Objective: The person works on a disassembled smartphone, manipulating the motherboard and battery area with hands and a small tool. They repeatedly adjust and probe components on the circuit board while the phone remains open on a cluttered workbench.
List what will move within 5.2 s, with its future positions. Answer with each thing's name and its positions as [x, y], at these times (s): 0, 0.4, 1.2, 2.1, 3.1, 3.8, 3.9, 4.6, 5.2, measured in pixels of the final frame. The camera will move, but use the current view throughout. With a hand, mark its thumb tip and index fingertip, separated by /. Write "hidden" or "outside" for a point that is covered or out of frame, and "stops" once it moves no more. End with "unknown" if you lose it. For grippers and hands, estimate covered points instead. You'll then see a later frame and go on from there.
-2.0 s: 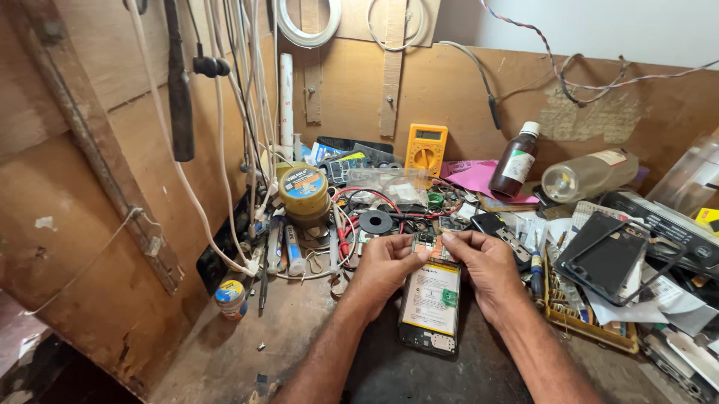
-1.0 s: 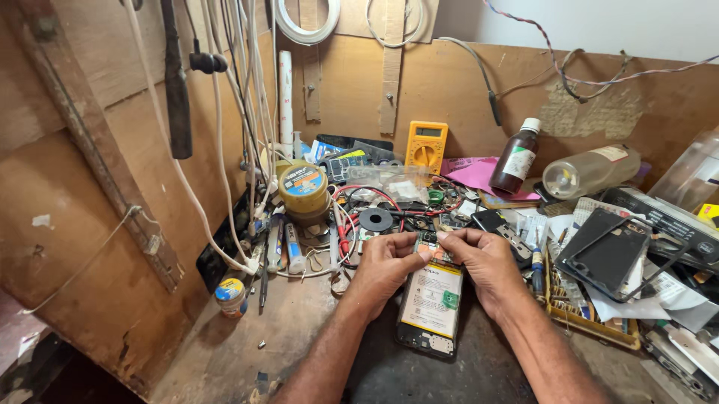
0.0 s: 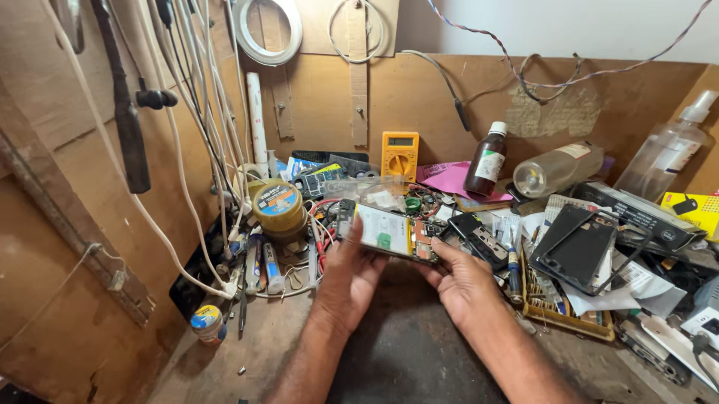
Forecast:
opened smartphone with exposed battery: [391, 233] [365, 241] [372, 243] [370, 242] [388, 232] [412, 287] [409, 282] [393, 278] [387, 280]
left hand: [353, 223]/[372, 216] [379, 247]/[372, 235] [382, 250]/[379, 238] [381, 252]/[376, 236] [331, 221]/[359, 214] [404, 272]/[407, 255] [401, 265]/[404, 247] [386, 263]/[372, 223] [384, 265]/[374, 224]
right hand: [437, 240]/[439, 238] [430, 233]/[422, 237] [427, 238]/[418, 237] [408, 249]/[405, 246] [441, 237]/[440, 227] [438, 231]/[434, 228] [435, 234]/[436, 225] [401, 261]/[399, 242] [399, 272]/[391, 248]

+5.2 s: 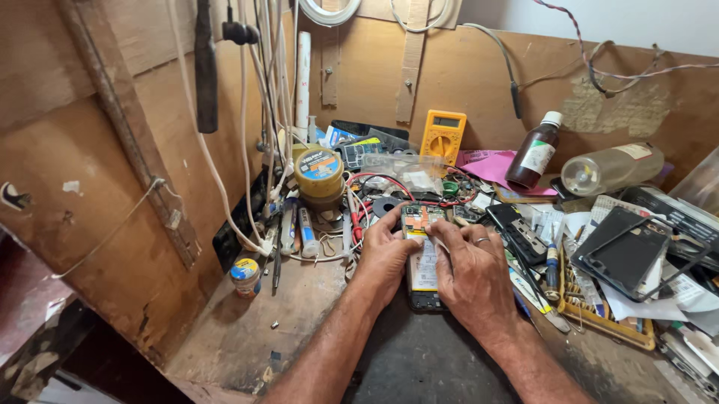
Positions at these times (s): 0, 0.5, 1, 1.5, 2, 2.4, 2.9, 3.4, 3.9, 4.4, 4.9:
opened smartphone with exposed battery: [424, 258] [431, 259] [428, 258] [424, 260] [425, 261] [429, 260] [433, 263] [432, 267] [432, 268] [431, 272] [431, 275]
left hand: [420, 244]/[413, 201] [421, 244]/[407, 205] [422, 241]/[409, 202] [422, 241]/[411, 203] [423, 243]/[413, 204] [421, 245]/[408, 204] [427, 234]/[412, 208] [430, 234]/[415, 211] [434, 235]/[418, 210] stops
right hand: [439, 251]/[434, 225] [460, 243]/[458, 219] [449, 250]/[445, 224] [443, 255]/[435, 231] [445, 257]/[435, 230] [460, 243]/[458, 219] [465, 239]/[467, 220] [447, 237]/[460, 221] [448, 236]/[459, 225] [445, 237]/[462, 226] [444, 242]/[460, 229]

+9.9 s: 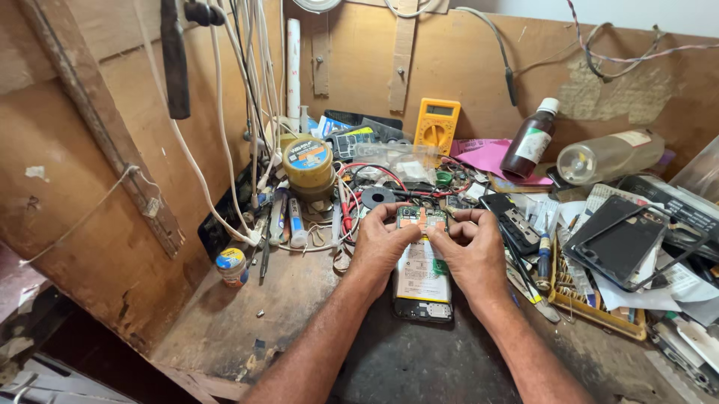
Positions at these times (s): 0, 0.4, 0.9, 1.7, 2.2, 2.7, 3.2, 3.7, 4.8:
left hand: [419, 230]/[409, 207] [409, 219]/[409, 201] [404, 216]/[406, 200] [401, 215]/[404, 200] [400, 215]/[405, 201] [408, 221]/[405, 201] [419, 223]/[409, 206] [425, 226]/[419, 209] [427, 229]/[421, 212]
right hand: [432, 230]/[457, 217] [452, 226]/[457, 207] [427, 241]/[429, 220] [439, 239]/[437, 224] [434, 241]/[433, 225] [459, 221]/[462, 212] [463, 219]/[465, 215] [449, 224]/[447, 221] [451, 224]/[450, 221]

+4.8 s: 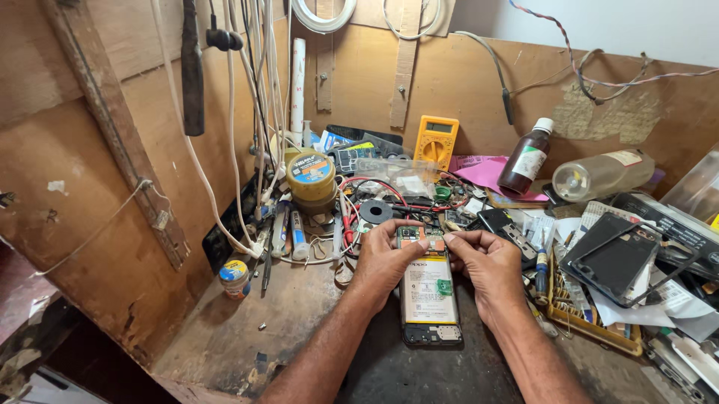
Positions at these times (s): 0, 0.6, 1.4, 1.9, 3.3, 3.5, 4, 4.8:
opened smartphone with exposed battery: [427, 287] [426, 289] [426, 287] [422, 290] [448, 283] [448, 279] [446, 278] [442, 279]
black tweezers: hidden hidden hidden hidden [513, 205] [488, 211] [487, 227] [480, 234]
left hand: [428, 243]/[421, 226] [425, 247]/[420, 228] [424, 244]/[418, 228] [433, 242]/[429, 226] [417, 244]/[414, 227] [417, 243]/[417, 227] [417, 243]/[419, 226] [411, 240]/[417, 228]
right hand: [450, 238]/[449, 236] [447, 238]/[447, 238] [473, 229]/[474, 225] [529, 256]/[533, 253] [505, 211]/[494, 206] [475, 207]/[469, 210] [467, 225]/[465, 220] [452, 234]/[452, 228]

